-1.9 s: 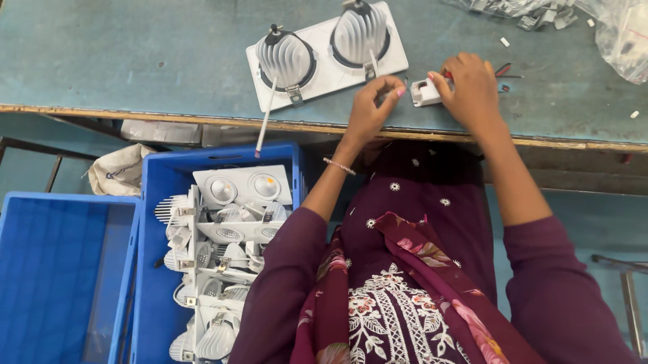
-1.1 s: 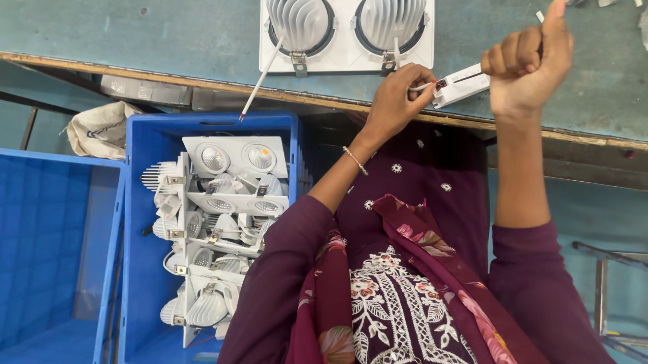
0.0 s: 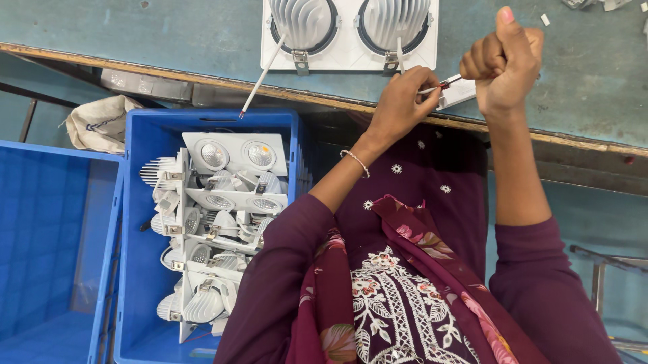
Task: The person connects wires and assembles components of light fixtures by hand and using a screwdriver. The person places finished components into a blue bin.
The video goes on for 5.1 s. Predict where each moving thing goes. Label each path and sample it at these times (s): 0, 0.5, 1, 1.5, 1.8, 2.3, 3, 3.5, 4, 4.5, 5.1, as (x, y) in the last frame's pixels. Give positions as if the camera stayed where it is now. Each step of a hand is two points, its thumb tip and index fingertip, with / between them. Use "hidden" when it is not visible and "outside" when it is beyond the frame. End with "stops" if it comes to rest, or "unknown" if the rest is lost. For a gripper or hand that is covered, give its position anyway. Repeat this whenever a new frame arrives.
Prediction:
white LED driver box: (464, 91) (464, 91) (464, 91) (463, 101) (462, 100) (472, 109) stops
red-handled screwdriver: (468, 74) (468, 76) hidden hidden hidden (487, 86) (471, 92) (466, 91) (453, 90) stops
left hand: (439, 92)/(433, 88) (443, 84)/(437, 81) (447, 90)/(446, 84) (448, 91)/(446, 88) (448, 92)/(448, 87) (445, 95)/(442, 89) (450, 101)/(449, 94) (453, 105)/(446, 103) (442, 112)/(437, 108) (441, 116)/(435, 110) (440, 117)/(445, 106)
right hand: (514, 13)/(510, 76) (516, 15)/(511, 72) (471, 71)/(476, 71) (461, 88)/(464, 85) (458, 90)/(465, 84) (588, 28)/(542, 84) (543, 28)/(524, 89) (530, 32)/(520, 94) (504, 50)/(509, 103) (510, 48)/(511, 103) (509, 49)/(509, 103)

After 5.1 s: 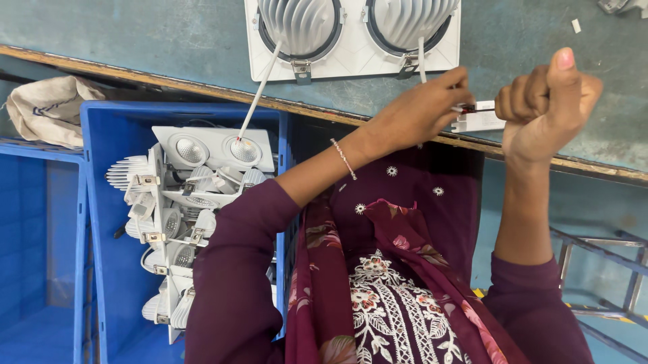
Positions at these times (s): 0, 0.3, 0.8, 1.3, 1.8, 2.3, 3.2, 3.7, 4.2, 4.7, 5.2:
white LED driver box: (482, 116) (482, 116) (482, 116) (482, 116) (482, 116) (482, 116) (482, 116) (482, 116) (482, 116) (506, 103) (518, 99)
red-handled screwdriver: (498, 108) (503, 111) (503, 114) (568, 100) outside stops
small grey terminal cover: hidden hidden hidden hidden hidden hidden (554, 59) (545, 59) (507, 90) (499, 87) (504, 89)
left hand: (459, 117)/(467, 105) (462, 111)/(464, 104) (463, 109)/(466, 103) (472, 102)/(469, 93) (465, 87)/(464, 83) (471, 106)/(471, 103) (474, 97)/(476, 91) (476, 95)/(479, 90) (474, 93)/(475, 86) (473, 93)/(476, 86) (486, 87)/(488, 78)
right hand: (575, 58)/(550, 119) (578, 60)/(551, 120) (569, 63)/(542, 121) outside/(610, 96) (628, 8)/(641, 8) (633, 16)/(646, 2) (546, 49)/(554, 34) (520, 69)/(533, 37) (493, 98)/(500, 73) (494, 93)/(499, 74) (495, 95)/(497, 65)

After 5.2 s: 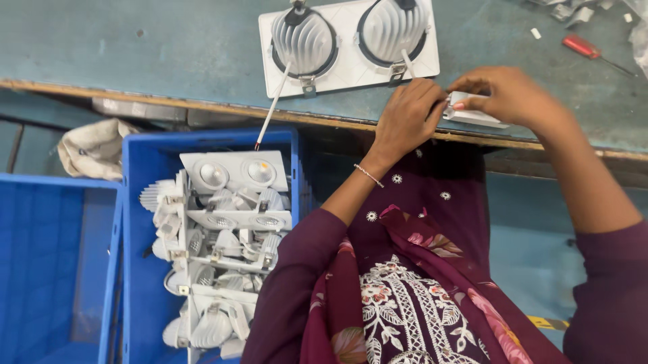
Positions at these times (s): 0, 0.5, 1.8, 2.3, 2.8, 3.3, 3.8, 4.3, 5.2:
white twin downlight fixture: (348, 45) (348, 45) (348, 45) (348, 45) (348, 45) (348, 45) (373, 23) (381, 17) (385, 14)
white LED driver box: (476, 110) (459, 106) (428, 57) (347, 11) outside stops
small grey terminal cover: (456, 103) (450, 105) (413, 89) (347, 30) (323, 37) (323, 37) hidden hidden hidden
left hand: (442, 105)/(442, 97) (445, 118)/(439, 98) (386, 80)/(408, 77) (336, 22)/(354, 36) (240, 102)/(255, 76) (285, 111)/(284, 101) (422, 64)/(410, 58) (433, 88)/(430, 81) (440, 98)/(432, 97)
right hand: (456, 110)/(452, 87) (442, 120)/(454, 95) (532, 98)/(543, 93) (503, 107)/(512, 99) (512, 98)/(520, 89) (503, 105)/(511, 97) (498, 103)/(507, 94) (446, 93)/(451, 87) (449, 98)/(451, 89)

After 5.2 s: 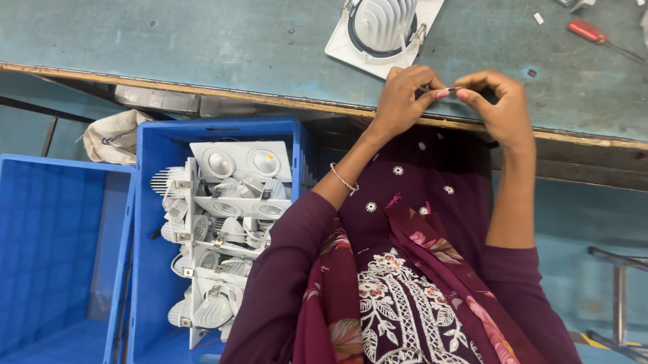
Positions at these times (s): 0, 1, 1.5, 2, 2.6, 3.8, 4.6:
red-handled screwdriver: (599, 38) (599, 38) (599, 38) (599, 38) (599, 38) (519, 59) (474, 76)
left hand: (447, 93)/(439, 92) (438, 70)/(439, 69) (452, 91)/(448, 90) (455, 86)/(451, 86) (450, 78)/(447, 76) (438, 84)/(437, 83) (439, 88)/(436, 86)
right hand: (458, 93)/(460, 84) (492, 74)/(490, 80) unknown

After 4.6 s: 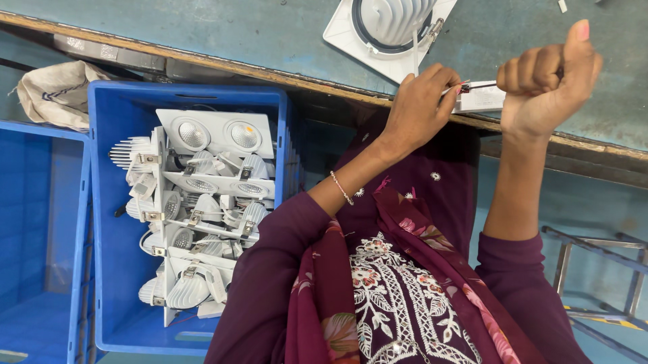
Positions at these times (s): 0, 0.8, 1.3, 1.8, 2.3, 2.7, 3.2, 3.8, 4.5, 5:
left hand: (458, 89)/(455, 85) (462, 87)/(456, 86) (461, 87)/(457, 83) (470, 89)/(472, 78) (471, 84)/(464, 87) (466, 85)/(465, 85) (467, 80)/(457, 81) (462, 83)/(457, 82) (462, 79)/(460, 75) (457, 83)/(457, 71)
right hand: (593, 31)/(565, 92) (573, 35)/(547, 97) (604, 41)/(569, 99) (588, 35)/(559, 100) (588, 34)/(565, 98) (583, 32)/(562, 96) (573, 34)/(560, 95) (574, 36)/(559, 99) (570, 36)/(552, 97) (572, 35)/(554, 95)

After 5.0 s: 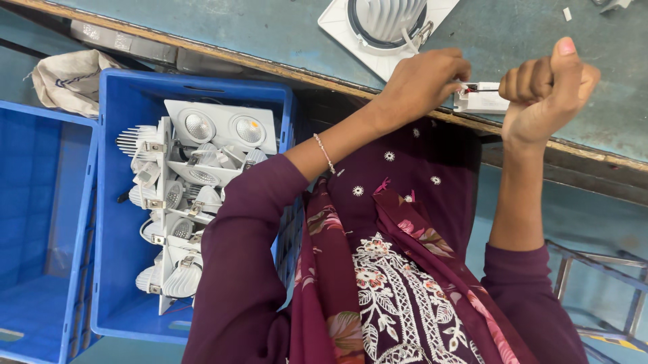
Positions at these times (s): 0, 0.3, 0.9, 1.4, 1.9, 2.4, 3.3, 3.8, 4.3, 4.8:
red-handled screwdriver: (503, 90) (503, 92) (506, 89) (512, 84) (505, 87) (503, 84) (505, 83) (504, 85) (505, 85) (512, 80)
left hand: (460, 89)/(460, 78) (462, 92)/(464, 84) (470, 89)/(470, 85) (461, 83)/(452, 74) (457, 82)/(446, 71) (463, 78)/(450, 67) (459, 68)/(455, 71) (449, 68)/(440, 65) (452, 72)/(450, 67) (460, 66)/(453, 64)
right hand: (574, 46)/(554, 105) (575, 45)/(556, 107) (581, 44)/(562, 103) (599, 43)/(566, 98) (584, 44)/(558, 98) (582, 41)/(553, 98) (570, 44)/(549, 94) (569, 37)/(548, 90) (575, 26)/(554, 80) (597, 21)/(570, 75)

